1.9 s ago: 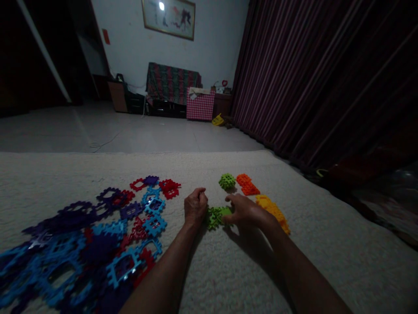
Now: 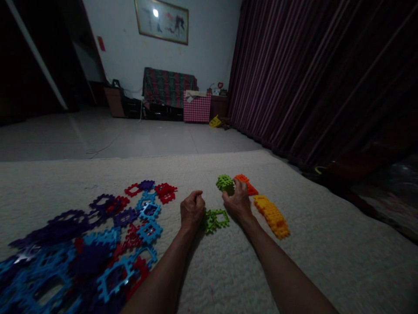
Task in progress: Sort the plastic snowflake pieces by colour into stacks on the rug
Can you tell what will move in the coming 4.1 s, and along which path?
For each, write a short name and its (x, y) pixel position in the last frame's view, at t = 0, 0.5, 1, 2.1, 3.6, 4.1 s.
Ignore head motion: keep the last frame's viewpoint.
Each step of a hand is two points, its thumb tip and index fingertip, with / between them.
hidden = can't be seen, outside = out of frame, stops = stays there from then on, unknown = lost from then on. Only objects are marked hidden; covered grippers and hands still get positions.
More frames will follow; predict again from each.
green open-frame piece: (221, 218) (221, 218) (221, 218) (232, 214) (233, 190) (232, 191)
left hand: (199, 196)/(203, 193) (199, 197)/(203, 193) (195, 195)/(196, 188) (196, 195)/(198, 189) (198, 196)/(201, 191) (193, 194)/(195, 188)
right hand: (226, 191)/(233, 178) (225, 192)/(233, 179) (227, 195)/(228, 184) (232, 223)/(233, 200) (228, 192)/(235, 181) (227, 196)/(226, 189)

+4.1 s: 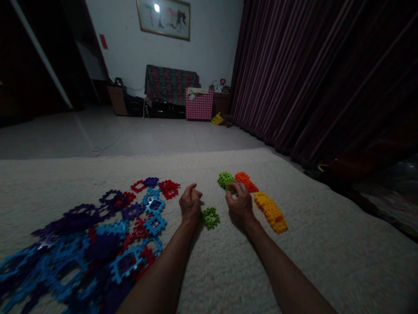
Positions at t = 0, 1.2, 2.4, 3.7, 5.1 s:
green lattice square piece: (211, 218) (222, 207) (234, 189) stops
green triangle piece: hidden (208, 214) (208, 214) (208, 212) (215, 206)
left hand: (195, 191)/(197, 185) (194, 190)/(196, 184) (195, 191)/(196, 185) (201, 211)/(205, 200) (213, 211)/(215, 209)
right hand: (227, 192)/(227, 186) (230, 211)/(224, 198) (229, 191)/(237, 182) (212, 214)/(207, 210) (214, 203)/(215, 199)

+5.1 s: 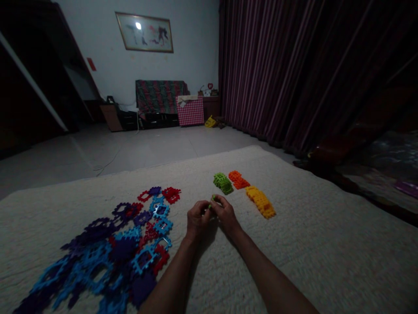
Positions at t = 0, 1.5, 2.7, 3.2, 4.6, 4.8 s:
green triangle piece: (212, 203) (229, 188) stops
bunch of red snowflake pieces: (171, 194) (171, 194) hidden (170, 192) (205, 212) (204, 217)
right hand: (211, 201)/(212, 197) (224, 187)/(231, 182) (223, 203)/(220, 200) (222, 203)/(219, 201) (201, 215)/(200, 205) (204, 213)/(201, 206)

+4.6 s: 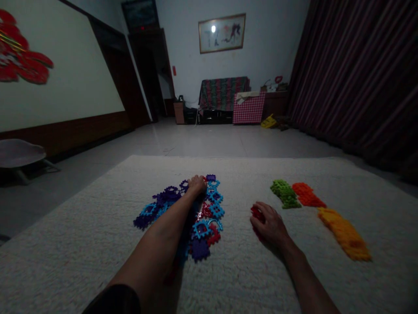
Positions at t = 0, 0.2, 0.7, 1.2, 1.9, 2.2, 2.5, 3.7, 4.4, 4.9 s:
bunch of red snowflake pieces: (257, 215) (257, 219) (262, 222) (264, 226) (268, 232) stops
red open-frame piece: (203, 181) (204, 182) (248, 218) stops
solid red square piece: hidden hidden (193, 190) (200, 191) (244, 220) (241, 220) stops
solid purple square piece: (188, 214) (188, 214) (188, 214) (188, 214) (188, 214) (188, 214) (188, 217) (204, 205) stops
left hand: (205, 183)/(204, 181) (208, 182)/(206, 181) (212, 189)/(210, 185) (202, 189)/(199, 187) (234, 208)/(233, 200) (181, 207)/(189, 198) (177, 216)/(186, 203) unknown
right hand: (253, 216)/(252, 206) (256, 215)/(253, 207) (256, 213)/(256, 203) (246, 218)/(246, 206) (249, 228)/(247, 212) (204, 227)/(202, 211) (203, 222)/(204, 211) (204, 225)/(203, 217) (211, 221)/(207, 217) (211, 220)/(207, 218)

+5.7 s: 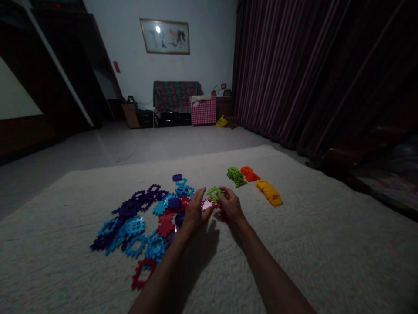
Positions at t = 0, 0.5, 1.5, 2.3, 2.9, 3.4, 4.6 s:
green lattice square piece: (214, 194) (243, 194) (236, 194) (236, 194) (236, 194) hidden (241, 177)
left hand: (208, 206)/(206, 190) (221, 216)/(227, 212) stops
right hand: (218, 192)/(218, 188) (242, 196)/(244, 188) (240, 189)/(241, 183) (238, 182)/(245, 179) (242, 187)/(243, 189) unknown

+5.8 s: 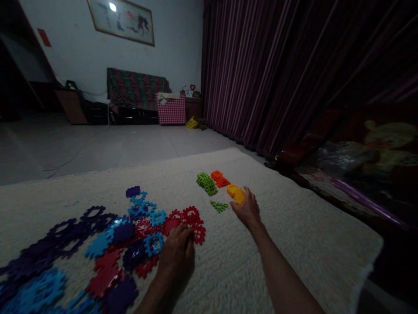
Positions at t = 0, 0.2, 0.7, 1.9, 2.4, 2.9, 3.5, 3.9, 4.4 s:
green triangle piece: (219, 207) (219, 207) (219, 207) (216, 206) (214, 206) (214, 204) (214, 205) (213, 188) (212, 190)
right hand: (233, 201)/(245, 187) (235, 200)/(245, 187) (237, 205)/(246, 189) (218, 211)/(216, 205) (218, 202)/(212, 201) (207, 206)/(214, 201) (211, 208)/(215, 201) (208, 192)/(213, 180) (208, 195)/(214, 183)

